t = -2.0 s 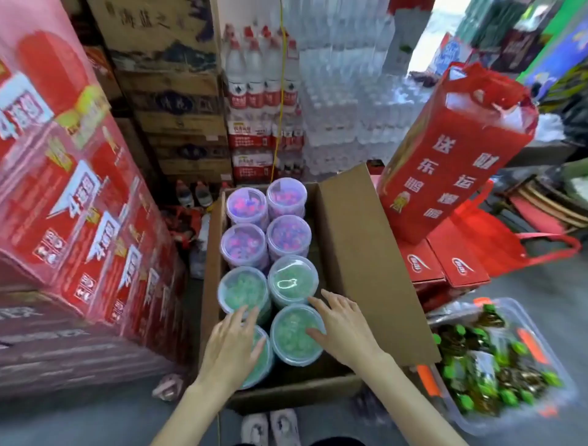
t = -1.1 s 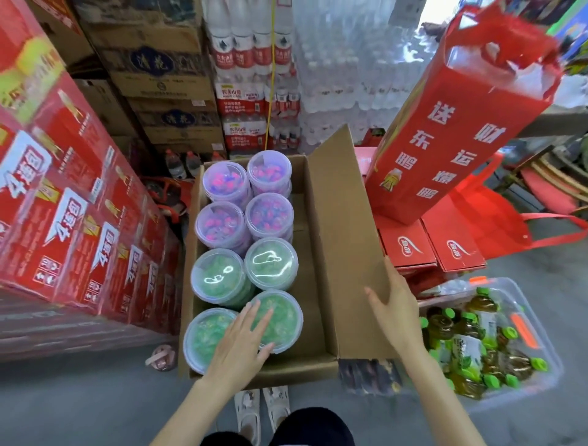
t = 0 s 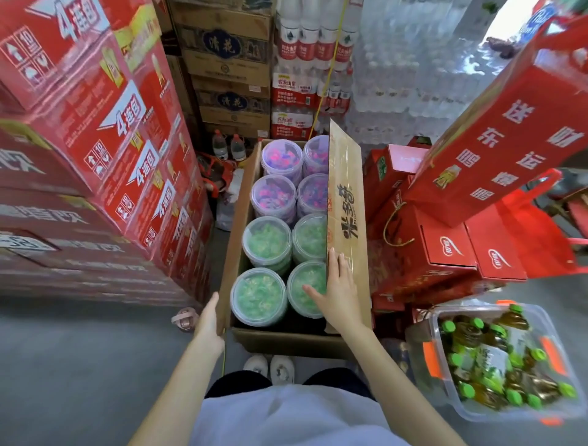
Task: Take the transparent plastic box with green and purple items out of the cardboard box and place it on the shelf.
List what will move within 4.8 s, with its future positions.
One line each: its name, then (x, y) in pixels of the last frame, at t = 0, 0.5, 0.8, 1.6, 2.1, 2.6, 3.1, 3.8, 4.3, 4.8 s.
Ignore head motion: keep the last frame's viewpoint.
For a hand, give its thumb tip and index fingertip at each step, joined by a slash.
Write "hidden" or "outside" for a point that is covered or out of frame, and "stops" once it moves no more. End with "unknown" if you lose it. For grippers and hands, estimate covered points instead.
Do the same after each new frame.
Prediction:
open cardboard box: (294, 244) (285, 246) (279, 241) (301, 236) (303, 230) (300, 227) (280, 273) outside outside outside
clear tub of green pods: (258, 297) (258, 297) (258, 297) (258, 297) (260, 296) (258, 296) (226, 355) outside outside outside
clear tub of green pods: (309, 289) (309, 289) (309, 289) (309, 289) (316, 293) (316, 293) (291, 346) outside outside outside
clear tub of green pods: (267, 241) (267, 241) (267, 241) (267, 241) (269, 241) (267, 241) (241, 286) outside outside outside
clear tub of green pods: (311, 237) (311, 237) (311, 237) (311, 237) (319, 238) (317, 238) (297, 283) (221, 441) outside outside
left hand: (225, 295)/(223, 302) (207, 309)/(219, 321) (218, 315)/(215, 314) (219, 238)/(211, 219) (235, 219)/(227, 202) (220, 227)/(208, 191) (193, 278)/(185, 238) outside outside outside
right hand: (304, 282)/(337, 246) (308, 284)/(336, 248) (309, 285)/(336, 248) (394, 266)/(397, 241) (382, 237)/(390, 231) (385, 243)/(394, 222) (375, 301)/(382, 273) (309, 427)/(296, 388) (32, 442)/(10, 411) outside

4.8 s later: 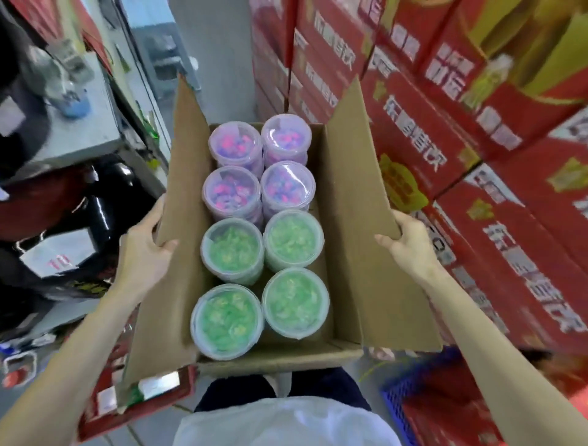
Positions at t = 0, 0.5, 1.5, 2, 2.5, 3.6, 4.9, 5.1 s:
open cardboard box: (276, 244) (256, 76) outside outside outside outside outside outside
clear tub of green pods: (227, 321) (239, 158) outside outside outside outside stops
clear tub of green pods: (295, 303) (286, 132) outside outside outside outside outside outside
clear tub of green pods: (232, 249) (232, 104) outside outside outside stops
clear tub of green pods: (293, 240) (275, 91) outside outside outside outside stops
left hand: (177, 239)/(166, 189) (181, 87)/(163, 52) outside outside outside outside outside outside
right hand: (375, 236)/(377, 212) (325, 80)/(322, 64) outside outside outside outside outside outside

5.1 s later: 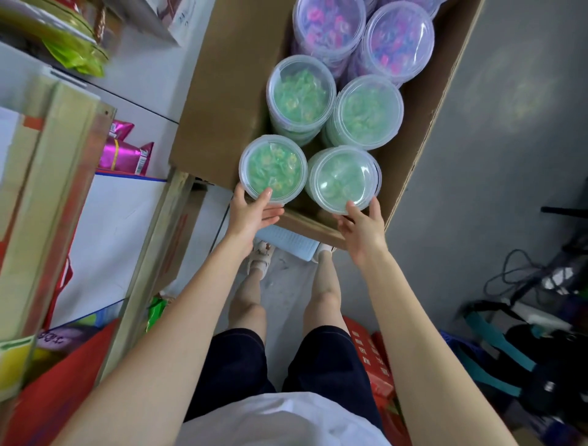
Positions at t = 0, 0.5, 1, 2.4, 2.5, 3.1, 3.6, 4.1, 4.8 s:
clear tub of green pods: (273, 170) (270, 172) (229, 341) hidden hidden hidden hidden hidden hidden
clear tub of green pods: (345, 180) (344, 181) (383, 230) hidden hidden hidden hidden hidden hidden
left hand: (270, 189)/(255, 182) (272, 189)/(249, 182) (235, 354)/(187, 327) unknown
right hand: (347, 202)/(360, 190) (348, 202)/(362, 188) (429, 226)/(397, 182) unknown

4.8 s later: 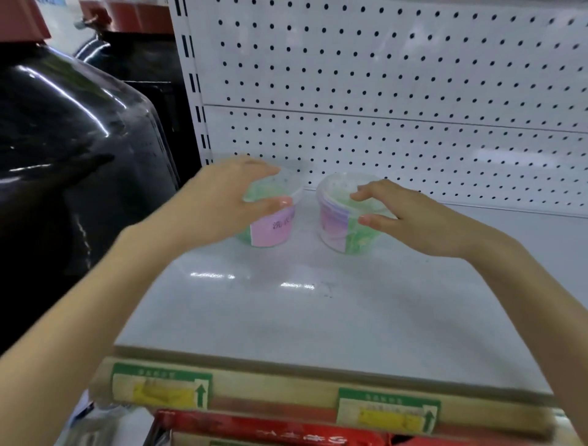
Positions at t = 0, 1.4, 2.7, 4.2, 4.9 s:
clear tub of green pods: (268, 210) (245, 177) (241, 172) stops
clear tub of green pods: (350, 214) (306, 182) stops
left hand: (290, 197)/(283, 158) (245, 174)/(246, 150) (533, 351)/(514, 287) outside outside
right hand: (359, 215)/(350, 198) (311, 179)/(306, 158) (580, 391)/outside outside outside

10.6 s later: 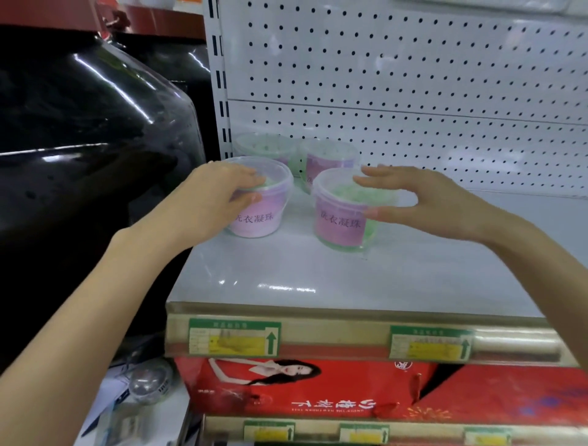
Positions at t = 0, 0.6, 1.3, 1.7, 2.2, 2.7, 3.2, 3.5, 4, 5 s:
clear tub of green pods: (257, 198) (258, 194) (261, 190) (261, 188) (269, 179) hidden hidden hidden hidden hidden
clear tub of green pods: (348, 209) (333, 196) (332, 193) (333, 192) (358, 196) hidden hidden hidden hidden hidden
left hand: (258, 191)/(266, 171) (262, 196)/(262, 173) (257, 192)/(262, 166) (256, 192)/(263, 166) (371, 216)/(355, 177) outside outside outside outside outside
right hand: (364, 213)/(351, 179) (336, 204)/(326, 180) (333, 200)/(326, 178) (336, 199)/(327, 177) (422, 227)/(416, 180) outside outside outside outside outside

